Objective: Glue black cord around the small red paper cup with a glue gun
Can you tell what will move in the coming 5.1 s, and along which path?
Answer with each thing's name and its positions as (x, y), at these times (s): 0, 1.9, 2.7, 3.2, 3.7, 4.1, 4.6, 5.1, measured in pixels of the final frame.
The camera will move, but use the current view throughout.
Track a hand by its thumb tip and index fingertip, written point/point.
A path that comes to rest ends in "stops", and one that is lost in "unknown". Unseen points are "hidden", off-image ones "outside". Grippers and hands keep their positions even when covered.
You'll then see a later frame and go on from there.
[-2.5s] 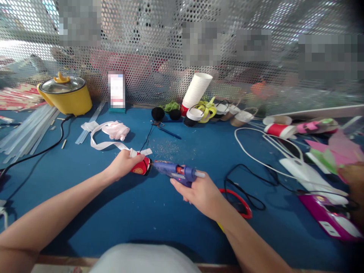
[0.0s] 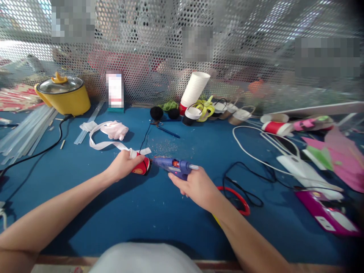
small red paper cup: (141, 165) (142, 165) (138, 153) (146, 164) (143, 164) (144, 166) (148, 169) (148, 167)
blue glue gun: (175, 165) (176, 171) (184, 144) (185, 150) stops
black cord: (145, 137) (145, 137) (145, 137) (148, 140) (163, 149) (164, 150) (160, 146) (158, 145)
left hand: (145, 157)/(139, 162) (145, 157)/(140, 162) (142, 147)/(135, 157) (150, 162)/(138, 173) (151, 157)/(145, 163) (150, 159)/(144, 164) (155, 168)/(147, 172) (153, 170)/(145, 177)
right hand: (170, 173)/(176, 181) (171, 179)/(174, 182) (180, 143)/(184, 151) (143, 150)/(141, 154) (159, 142)/(156, 142) (160, 141)/(157, 144) (155, 144)/(155, 149) (153, 148)/(154, 153)

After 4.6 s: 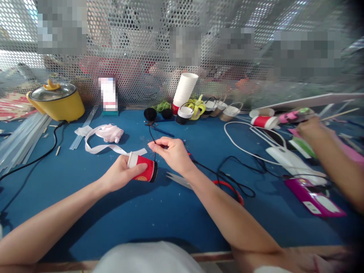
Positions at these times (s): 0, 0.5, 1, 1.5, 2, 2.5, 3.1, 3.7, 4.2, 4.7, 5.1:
small red paper cup: (144, 168) (144, 166) (143, 166) (143, 166) (135, 159) (136, 165) (146, 170) (145, 170) (142, 165) (140, 163) (138, 163)
blue glue gun: (178, 148) (178, 148) (178, 148) (178, 148) (178, 148) (178, 148) (178, 148) (178, 148) (176, 141) (178, 159) (173, 169)
black cord: (154, 146) (152, 145) (151, 145) (150, 146) (144, 144) (147, 145) (141, 137) stops
left hand: (150, 167)/(143, 172) (149, 168)/(141, 176) (145, 168)/(134, 178) (145, 171)/(131, 180) (140, 150)/(136, 156) (137, 143)/(140, 156) (151, 175)/(148, 177) (150, 169)/(146, 175) (145, 164)/(139, 170) (143, 162)/(137, 168) (143, 159)/(137, 167)
right hand: (149, 144)/(150, 149) (147, 148)/(149, 153) (145, 150)/(148, 155) (145, 150)/(145, 152) (147, 153)/(153, 161) (148, 175)/(156, 180) (163, 156)/(155, 157) (172, 147)/(168, 145) (180, 150)/(181, 142) (173, 169)/(172, 172) (168, 176)/(172, 178)

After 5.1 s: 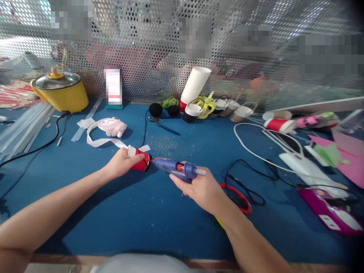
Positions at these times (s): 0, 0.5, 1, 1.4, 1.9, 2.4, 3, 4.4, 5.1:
blue glue gun: (177, 168) (176, 173) (177, 171) (178, 169) (176, 163) (176, 163) (179, 170) (183, 166) (184, 164)
left hand: (145, 156)/(138, 164) (144, 155)/(138, 163) (145, 157)/(138, 164) (146, 158)/(139, 165) (146, 160)/(132, 167) (146, 160)/(133, 168) (146, 159)/(133, 167) (147, 161)/(133, 170) (148, 168)/(140, 177)
right hand: (172, 175)/(175, 178) (173, 178)/(177, 184) (174, 177)/(178, 182) (175, 175)/(176, 179) (172, 170)/(176, 177) (172, 171)/(177, 178) (177, 175)/(175, 179) (177, 174)/(183, 183) (178, 172)/(185, 180)

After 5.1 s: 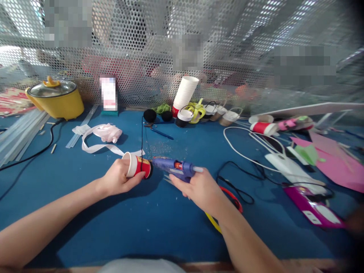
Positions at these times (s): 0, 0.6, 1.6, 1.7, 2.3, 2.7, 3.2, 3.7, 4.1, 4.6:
small red paper cup: (139, 166) (138, 165) (135, 160) (135, 160) (134, 158) (137, 162) (138, 167) (138, 171) (141, 172) (141, 172)
blue glue gun: (176, 167) (179, 169) (180, 167) (182, 159) (177, 143) (164, 144) hidden hidden hidden (185, 155)
black cord: (142, 140) (142, 140) (142, 140) (142, 140) (142, 140) (142, 140) (152, 152) stops
left hand: (143, 172)/(136, 182) (143, 172)/(132, 182) (139, 161)/(129, 170) (139, 160)/(129, 169) (138, 161)/(125, 170) (140, 167)/(131, 177) (144, 166)/(137, 174) (145, 165)/(140, 169) (146, 170)/(138, 179) (145, 174)/(130, 183)
right hand: (171, 175)/(178, 183) (173, 176)/(180, 185) (171, 177)/(174, 180) (173, 170)/(177, 171) (172, 144)/(175, 152) (165, 143)/(169, 150) (148, 144)/(149, 149) (156, 138)/(157, 145) (154, 141)/(155, 148) (150, 145)/(151, 152)

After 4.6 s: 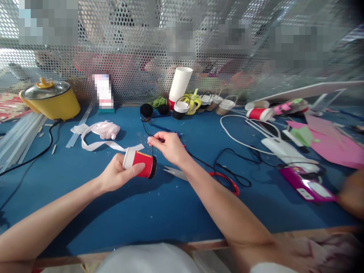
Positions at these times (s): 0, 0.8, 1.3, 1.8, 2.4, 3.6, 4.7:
small red paper cup: (140, 163) (139, 161) (133, 156) (133, 158) (137, 155) (138, 171) (138, 158)
blue glue gun: (183, 144) (183, 144) (183, 144) (183, 144) (183, 144) (183, 144) (175, 137)
black cord: (152, 145) (147, 140) (148, 138) (144, 142) (144, 138) stops
left hand: (144, 165)/(131, 175) (140, 166)/(125, 177) (138, 148)/(133, 155) (136, 144)/(134, 150) (139, 149)/(139, 159) (147, 167)/(139, 175) (143, 156)/(138, 165)
right hand: (148, 138)/(149, 145) (144, 145)/(148, 151) (151, 138)/(153, 145) (144, 152)/(150, 159) (149, 157)/(153, 159) (148, 165)/(135, 160) (171, 147)/(173, 146)

